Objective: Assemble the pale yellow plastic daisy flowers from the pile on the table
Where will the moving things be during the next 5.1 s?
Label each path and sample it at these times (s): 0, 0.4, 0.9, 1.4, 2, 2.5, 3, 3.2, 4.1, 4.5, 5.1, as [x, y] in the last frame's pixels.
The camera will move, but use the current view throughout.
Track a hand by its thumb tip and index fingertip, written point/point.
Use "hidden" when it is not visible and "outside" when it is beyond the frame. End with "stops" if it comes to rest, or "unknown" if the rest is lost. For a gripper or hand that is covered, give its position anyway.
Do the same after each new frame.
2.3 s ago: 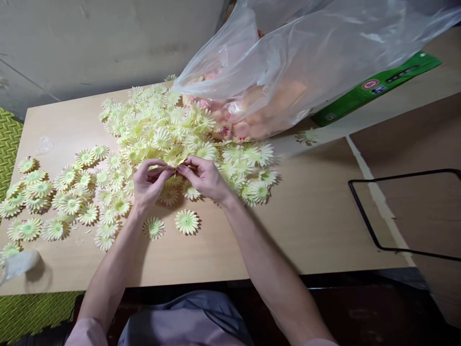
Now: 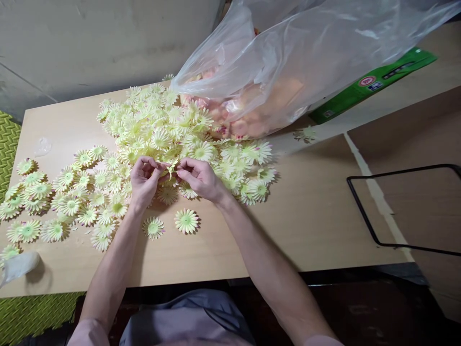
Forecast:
pale yellow plastic daisy: [171, 170] [170, 168] [177, 163] [174, 169] [169, 168] [166, 166] [175, 168] [174, 168] [160, 160] [176, 163] [176, 162]
left hand: [165, 167]/[157, 167] [165, 165]/[158, 167] [172, 168]/[170, 163] [169, 166]/[168, 168] [163, 164]/[163, 168] [160, 163]/[160, 169] [172, 169]/[173, 169] [171, 167]/[170, 169] [152, 159]/[153, 163] [166, 167]/[172, 165] [170, 169]/[171, 162]
right hand: [176, 172]/[181, 178] [176, 173]/[180, 178] [174, 173]/[176, 178] [172, 176]/[175, 182] [172, 175]/[182, 184] [170, 174]/[178, 183] [175, 174]/[180, 179] [176, 175]/[180, 181] [180, 164]/[180, 166] [169, 177]/[168, 169] [175, 170]/[170, 167]

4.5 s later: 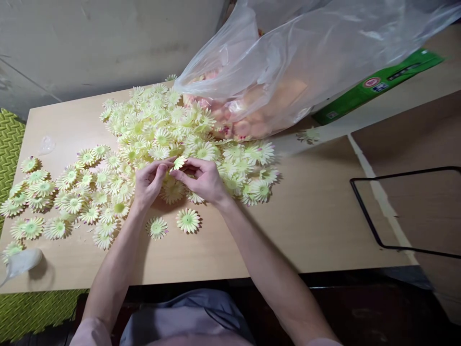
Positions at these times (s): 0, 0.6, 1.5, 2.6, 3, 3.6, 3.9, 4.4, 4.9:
pale yellow plastic daisy: [179, 162] [178, 161] [73, 176] hidden hidden hidden hidden hidden hidden
pale yellow daisy with green center: [188, 221] [188, 221] [188, 222] [182, 167] [183, 168] [184, 167] [181, 166] stops
left hand: [169, 166]/[175, 165] [173, 169]/[174, 161] [81, 159]/[56, 148] [178, 169]/[180, 160] [179, 170]/[181, 162] [178, 170]/[180, 162] [175, 168]/[180, 161] [172, 166]/[177, 162] [174, 167]/[176, 165]
right hand: [172, 176]/[171, 168] [178, 169]/[173, 166] [189, 220]/[188, 216] [183, 177]/[181, 170] [183, 173]/[179, 170] [186, 170]/[181, 172] [185, 170]/[180, 170] stops

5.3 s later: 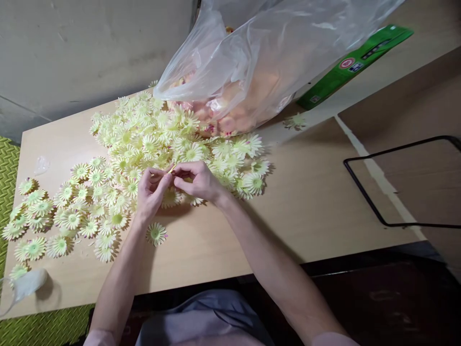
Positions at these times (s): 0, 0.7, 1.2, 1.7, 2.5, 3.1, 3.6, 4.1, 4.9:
pale yellow daisy with green center: [169, 171] [164, 176] [147, 179] [158, 190] [166, 198] [164, 197] [160, 198] [162, 200] [161, 203]
pale yellow daisy petal layer: hidden hidden [183, 172] [168, 172] [170, 172] [170, 169] [169, 173] stops
left hand: [170, 177]/[165, 179] [156, 171]/[158, 176] [137, 168]/[140, 173] [154, 170]/[154, 169] [168, 176]/[167, 174] [168, 176]/[167, 173] [169, 177]/[167, 174] [168, 176]/[171, 174] [163, 173]/[166, 180]
right hand: [172, 181]/[171, 183] [167, 180]/[173, 185] [183, 168]/[193, 179] [170, 177]/[172, 177] [172, 178]/[170, 176] [172, 177]/[168, 176] [172, 177]/[167, 178] [173, 175]/[169, 176] [174, 172]/[176, 176]

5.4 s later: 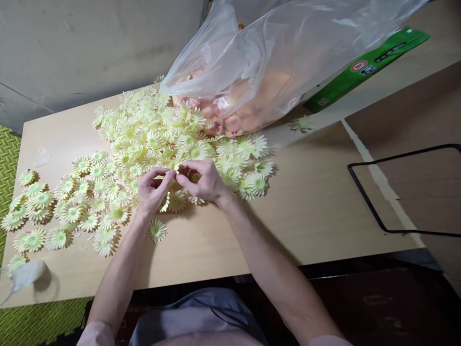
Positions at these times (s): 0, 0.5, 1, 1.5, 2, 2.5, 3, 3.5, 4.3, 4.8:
pale yellow daisy with green center: [165, 202] [143, 191] [150, 194] [160, 200] stops
pale yellow daisy petal layer: [176, 169] [208, 158] [179, 166] [175, 169] [175, 171] [176, 171] [175, 172] [170, 175] [175, 172] [175, 173]
left hand: [175, 173]/[174, 174] [144, 164]/[143, 176] [158, 165]/[154, 163] [174, 174]/[173, 167] [173, 174]/[172, 168] [174, 174]/[172, 168] [174, 173]/[173, 175] [163, 168]/[160, 172] [173, 175]/[172, 167] [172, 175]/[171, 168]
right hand: [176, 177]/[180, 181] [208, 151]/[210, 164] [183, 169]/[185, 172] [176, 177]/[175, 174] [178, 175]/[175, 177] [178, 174]/[176, 177] [178, 173]/[175, 176] [180, 175]/[179, 177] [178, 173]/[175, 177] [176, 175]/[174, 178]

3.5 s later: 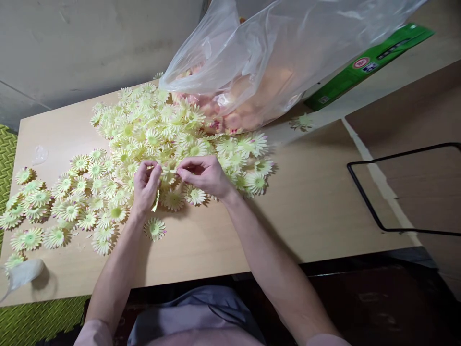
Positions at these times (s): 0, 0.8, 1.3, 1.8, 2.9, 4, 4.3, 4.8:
left hand: [161, 166]/[159, 170] [171, 173]/[170, 166] [170, 173]/[170, 166] [171, 174]/[169, 166] [171, 174]/[169, 166] [164, 169]/[162, 169] [166, 170]/[163, 169] [170, 172]/[167, 171]
right hand: [178, 173]/[177, 175] [176, 171]/[174, 175] [174, 173]/[173, 176] [174, 173]/[173, 176] [174, 173]/[173, 176] [184, 162]/[182, 166] [177, 170]/[178, 165] [170, 173]/[172, 171]

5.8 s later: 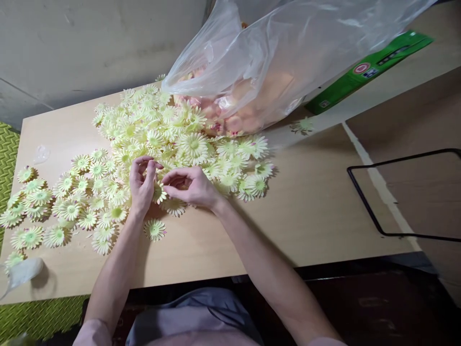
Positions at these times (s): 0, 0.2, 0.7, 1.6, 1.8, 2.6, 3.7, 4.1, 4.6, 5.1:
pale yellow daisy with green center: [159, 192] [166, 173] [172, 171] [169, 169] [171, 169] [172, 176] [136, 186] [156, 187] stops
left hand: [152, 162]/[154, 160] [146, 161]/[157, 164] [172, 175]/[167, 171] [169, 174]/[166, 169] [169, 173]/[166, 169] [170, 179]/[172, 174] [124, 188]/[130, 189] [154, 190]/[157, 187] [156, 191]/[156, 185] [159, 192]/[158, 191]
right hand: [163, 190]/[163, 184] [174, 171]/[174, 166] [175, 171]/[174, 170] [174, 174]/[171, 174] [174, 175]/[170, 175] [172, 180]/[174, 178] [183, 162]/[190, 161] [156, 198]/[158, 192] [159, 195]/[159, 190] [159, 195]/[161, 195]

